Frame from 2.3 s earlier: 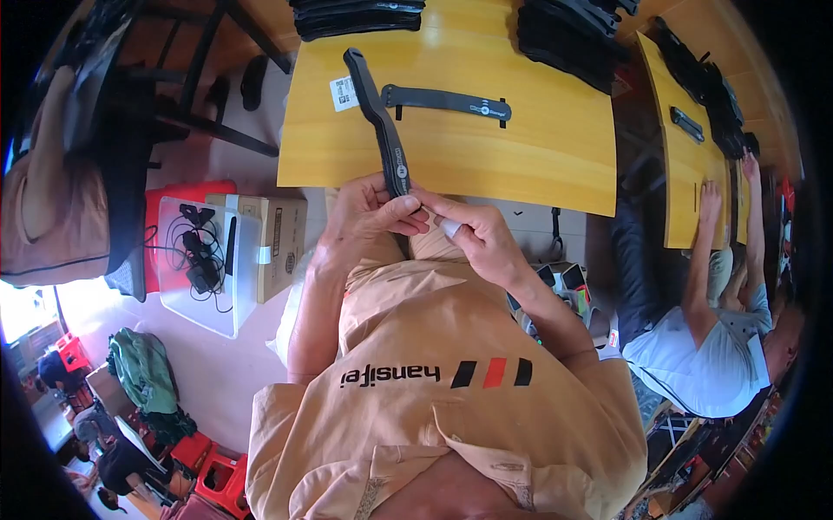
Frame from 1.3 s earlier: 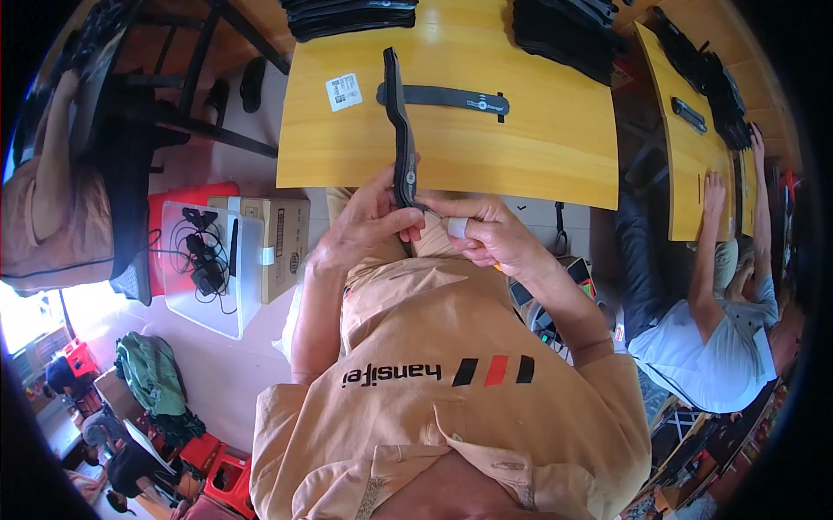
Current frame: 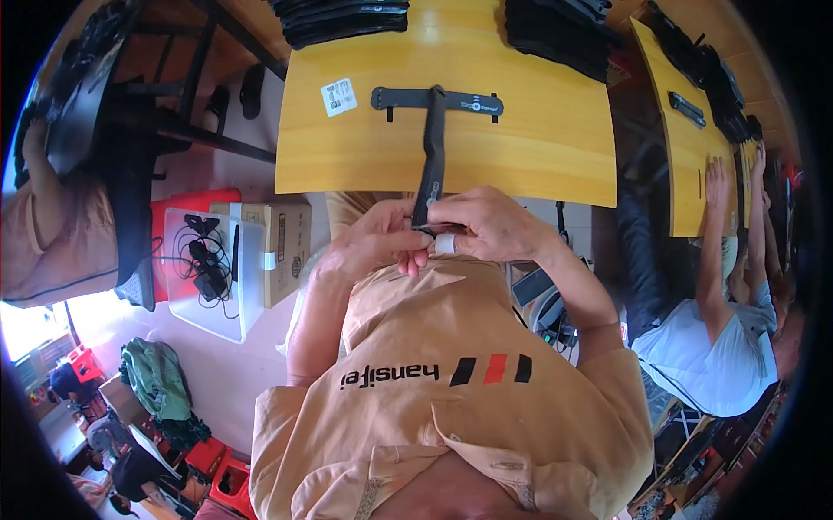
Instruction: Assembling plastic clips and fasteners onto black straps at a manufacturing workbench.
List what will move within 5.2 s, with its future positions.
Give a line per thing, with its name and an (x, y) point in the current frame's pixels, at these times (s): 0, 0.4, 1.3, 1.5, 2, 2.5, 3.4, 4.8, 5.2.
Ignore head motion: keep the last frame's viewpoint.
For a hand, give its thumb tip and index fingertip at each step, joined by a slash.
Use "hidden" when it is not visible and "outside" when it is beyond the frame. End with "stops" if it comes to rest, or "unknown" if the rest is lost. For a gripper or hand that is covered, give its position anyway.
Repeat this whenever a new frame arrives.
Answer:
bundle of black straps: (433, 159) (448, 168) (436, 193) (444, 189) (402, 264) (320, 126) stops
black strap with white logo: hidden hidden hidden (451, 226) (646, 131) (590, 82) (402, 147) (438, 111) (435, 112)
small orange-handled screwdriver: hidden hidden (456, 235) (475, 247) (690, 180) hidden hidden (528, 123) (525, 123)
left hand: (428, 238)/(436, 232) (434, 250)/(447, 239) (416, 239)/(425, 255) (424, 247)/(431, 263) (330, 329)/(337, 335) (326, 171)/(329, 173) (415, 141)/(433, 146) (377, 108)/(374, 108) (377, 108)/(373, 109)
right hand: (450, 237)/(444, 224) (454, 250)/(457, 251) (446, 222)/(453, 242) (468, 202)/(475, 229) (719, 158)/(718, 173) (640, 145)/(641, 141) (480, 177)/(475, 163) (503, 122)/(504, 123) (503, 121)/(504, 125)

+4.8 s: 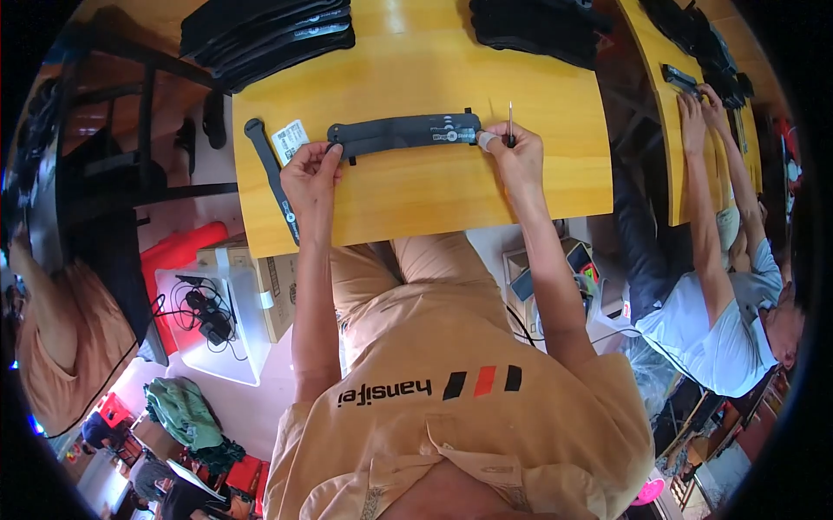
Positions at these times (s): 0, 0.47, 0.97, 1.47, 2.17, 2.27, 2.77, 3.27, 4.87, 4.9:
small orange-handled screwdriver: (510, 134) (508, 134) (509, 134) (503, 132) (503, 130) (504, 130) (501, 129) (496, 125) (459, 156) (457, 157)
right hand: (482, 136)/(484, 137) (481, 135)/(484, 138) (482, 135)/(484, 139) (480, 134)/(484, 139) (482, 133)/(486, 138) (483, 133)/(486, 138) (482, 132)/(486, 138) (481, 129)/(485, 133) (468, 152)/(463, 124) (464, 155)/(459, 125)

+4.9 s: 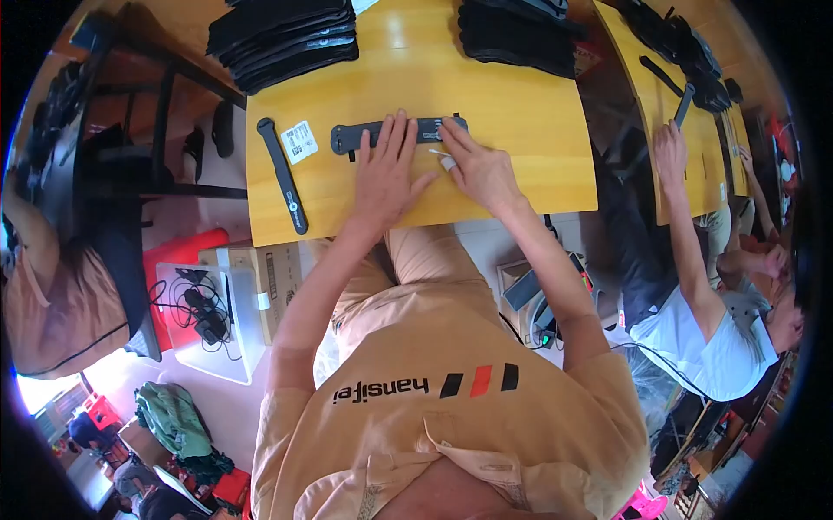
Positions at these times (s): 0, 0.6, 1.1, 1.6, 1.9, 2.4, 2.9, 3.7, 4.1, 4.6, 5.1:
bundle of black straps: (282, 174) (282, 174) (282, 174) (283, 165) (280, 180) (318, 185) (320, 182) (287, 192) (286, 186) (312, 169) (293, 180)
small orange-handled screwdriver: (448, 157) (450, 159) (465, 162) (438, 187) (418, 204) (381, 239) (413, 239) (407, 240) (410, 244) (417, 249) (425, 255)
right hand: (454, 156)/(449, 128) (448, 162)/(447, 132) (461, 163)/(464, 133) (507, 167)/(500, 148) (441, 209)/(429, 196) (352, 250)/(353, 224) (377, 242)/(371, 215) (417, 249)/(383, 207) (427, 250)/(383, 210) (411, 249)/(376, 213) (384, 257)/(384, 220)

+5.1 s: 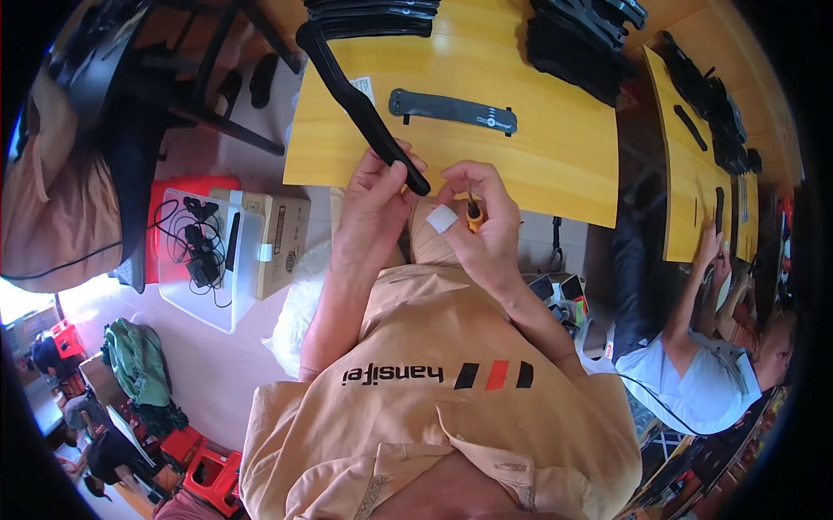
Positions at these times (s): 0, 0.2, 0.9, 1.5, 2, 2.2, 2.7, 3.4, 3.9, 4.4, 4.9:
bundle of black straps: (362, 112) (349, 115) (361, 141) (377, 138) (380, 137) (384, 138) (384, 136) (384, 139) (374, 139) (385, 139) (364, 139)
small orange-handled screwdriver: (474, 211) (473, 215) hidden hidden hidden hidden hidden hidden (470, 238) (463, 229) (456, 221)
left hand: (398, 161)/(402, 142) (409, 170)/(415, 149) (386, 161)/(404, 148) (389, 160)/(411, 147) (387, 163)/(410, 150) (388, 164)/(412, 153) (398, 172)/(416, 158) (403, 180)/(417, 165) (404, 178)/(406, 154) (414, 194)/(417, 162) (408, 185)/(409, 160)
right hand: (433, 205)/(443, 169) (438, 197)/(444, 179) (458, 210)/(440, 159) (463, 213)/(433, 171) (460, 219)/(427, 178) (461, 221)/(427, 179) (456, 227)/(425, 190) (455, 225)/(424, 190) (454, 214)/(428, 185) (456, 224)/(430, 189) (460, 225)/(436, 179)

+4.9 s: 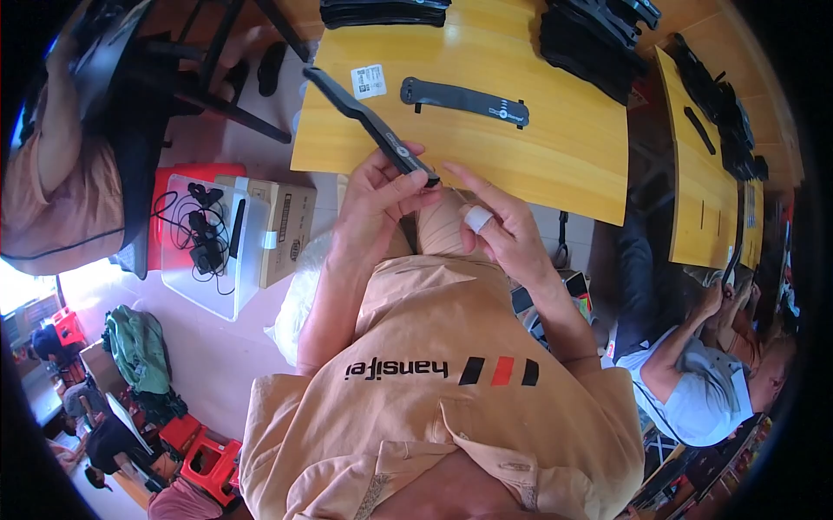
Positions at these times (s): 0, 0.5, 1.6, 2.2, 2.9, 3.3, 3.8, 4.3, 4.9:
bundle of black straps: (375, 126) (357, 120) (420, 248) (421, 230) (384, 213) (341, 164) (358, 112) (385, 124) (409, 131)
small orange-handled screwdriver: (467, 211) (461, 202) hidden (435, 180) (435, 196) (445, 202) (459, 211) (473, 221) (475, 208)
left hand: (420, 173)/(421, 149) (423, 158)/(419, 142) (429, 180)/(426, 155) (410, 170)/(414, 147) (400, 165)/(396, 146) (403, 165)/(399, 147) (403, 160)/(409, 149) (403, 162)/(418, 159) (422, 188)/(426, 197)
right hand: (471, 215)/(449, 168) (470, 209)/(455, 155) (453, 197)/(443, 157) (444, 180)/(430, 162) (422, 178)/(406, 170) (435, 174)/(421, 157) (448, 187)/(429, 160) (451, 203)/(426, 178) (447, 207)/(429, 185)

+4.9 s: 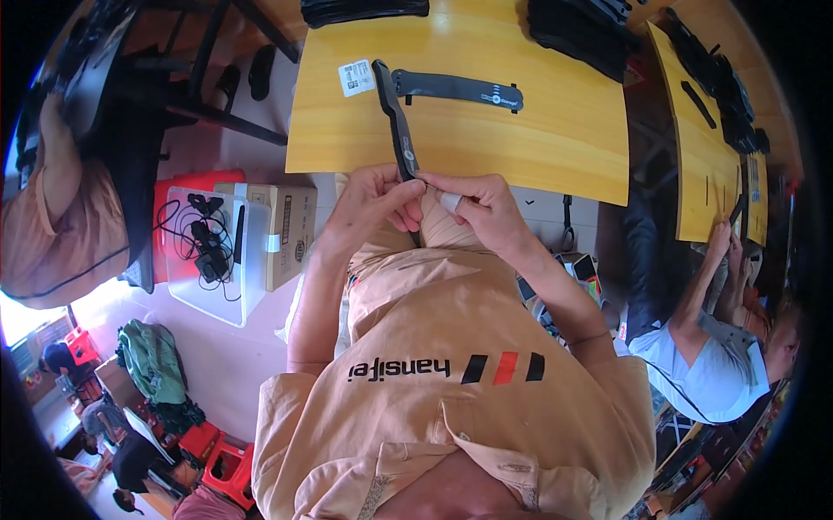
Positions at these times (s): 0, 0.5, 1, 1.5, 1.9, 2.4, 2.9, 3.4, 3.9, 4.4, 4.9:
bundle of black straps: (398, 125) (415, 133) (442, 154) (455, 157) (451, 180) (265, 160) (337, 115) (336, 106) stops
black strap with white logo: hidden hidden hidden hidden (456, 211) (728, 168) (641, 131) (411, 165) (438, 146) (451, 114) (454, 102)
small orange-handled screwdriver: (473, 199) (474, 188) (478, 200) (482, 214) (486, 227) (712, 206) (659, 194) (598, 184) (538, 178) (546, 139) (540, 121)
left hand: (417, 182)/(422, 191) (428, 199)/(431, 210) (439, 226)/(436, 243) (451, 206)/(446, 230) (419, 216)/(416, 253) (233, 222)/(246, 248) (323, 152)/(343, 182) (425, 138)/(459, 145) (423, 131)/(446, 131) (382, 102)/(384, 99) (395, 93)/(391, 93)
right hand: (444, 199)/(424, 178) (451, 194)/(450, 177) (455, 230)/(461, 220) (453, 210)/(464, 220) (484, 191)/(491, 211) (752, 187)/(744, 199) (667, 168)/(664, 164) (520, 185)/(510, 176) (517, 157)/(511, 155) (524, 127)/(518, 125) (519, 115)/(518, 113)

